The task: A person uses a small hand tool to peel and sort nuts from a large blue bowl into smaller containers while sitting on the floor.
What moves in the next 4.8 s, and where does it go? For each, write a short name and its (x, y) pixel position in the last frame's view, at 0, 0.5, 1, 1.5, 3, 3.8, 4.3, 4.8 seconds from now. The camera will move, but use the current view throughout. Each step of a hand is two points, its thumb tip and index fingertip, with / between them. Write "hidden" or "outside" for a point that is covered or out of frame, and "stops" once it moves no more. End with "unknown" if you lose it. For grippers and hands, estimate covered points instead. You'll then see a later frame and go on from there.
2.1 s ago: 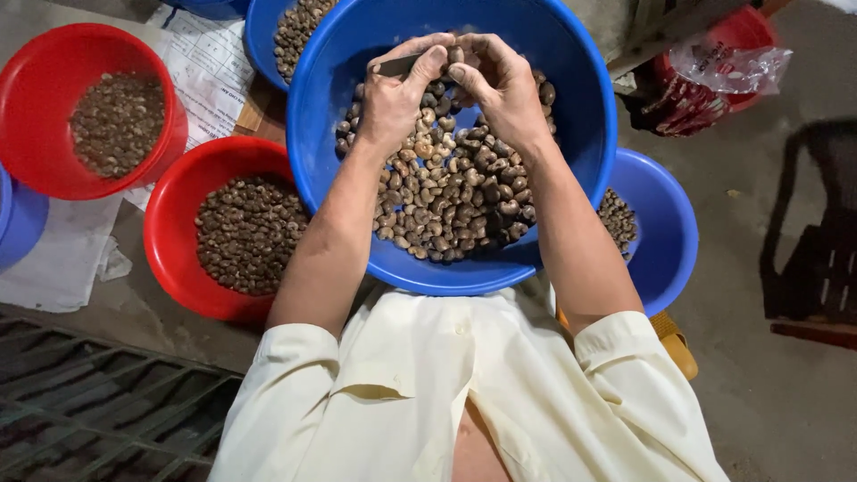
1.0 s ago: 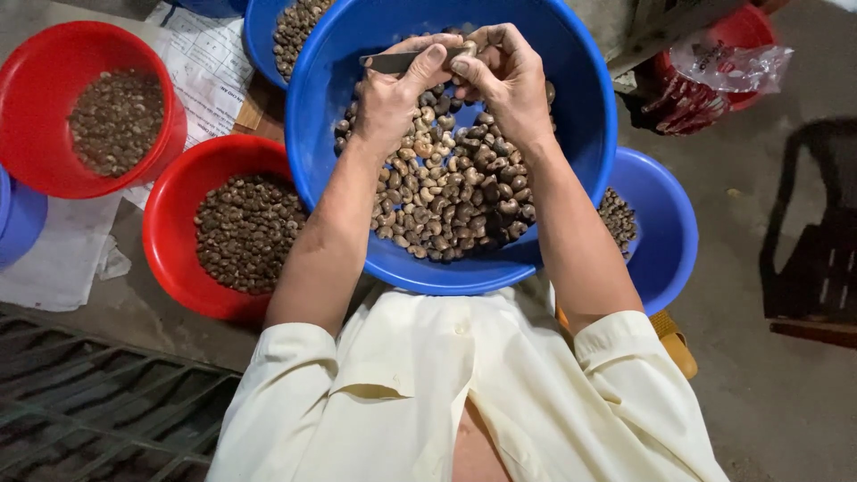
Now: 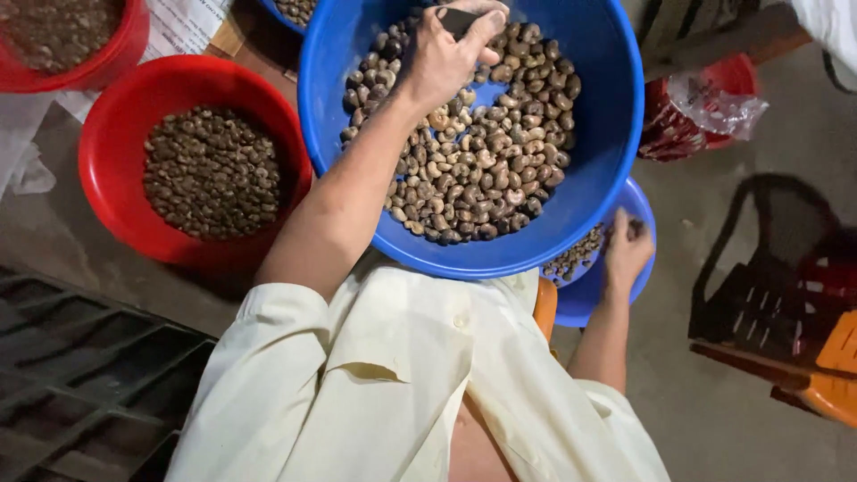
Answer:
small dark peeling knife: (459, 21) (459, 30) (468, 36) (461, 33) (456, 25) (470, 39) (471, 32) (464, 31)
left hand: (501, 20)/(505, 9) (495, 29)/(498, 9) (499, 35)/(503, 16) (509, 35)/(519, 24) (507, 29)/(515, 16) (517, 44)/(527, 29) (518, 39)/(530, 25) (514, 33)/(525, 21)
right hand: (625, 212)/(625, 218) (532, 116)/(533, 91) (488, 111)/(494, 89) (519, 46)/(526, 17) (513, 56)/(525, 25) (520, 50)/(513, 23) (532, 45)/(518, 17) (536, 44)/(519, 16)

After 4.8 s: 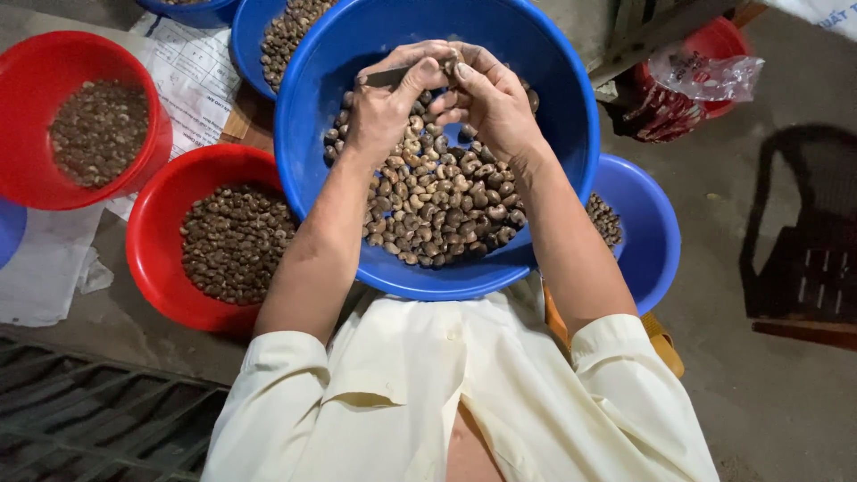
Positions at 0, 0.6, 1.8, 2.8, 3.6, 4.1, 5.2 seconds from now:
left hand: (435, 67)/(444, 54) (429, 59)/(434, 45) (420, 56)/(420, 46) (429, 68)/(436, 59) (426, 69)/(432, 54) stops
right hand: (463, 70)/(445, 49) (643, 108)/(650, 92) (422, 144)/(429, 127) (446, 83)/(442, 61) (448, 78)/(447, 61) (447, 79)/(445, 71) (476, 56)/(459, 57)

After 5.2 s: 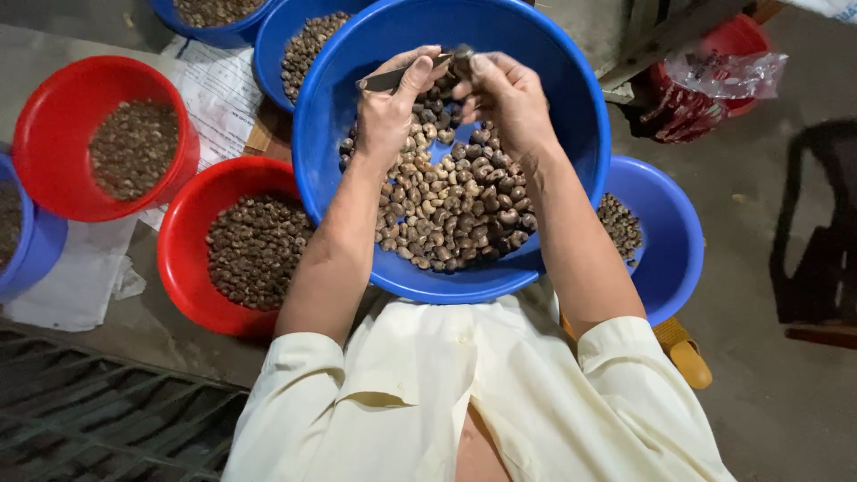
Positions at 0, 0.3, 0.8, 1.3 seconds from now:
right hand: (479, 58)/(463, 60) (619, 97)/(622, 78) (643, 199)/(647, 195) (657, 12)/outside

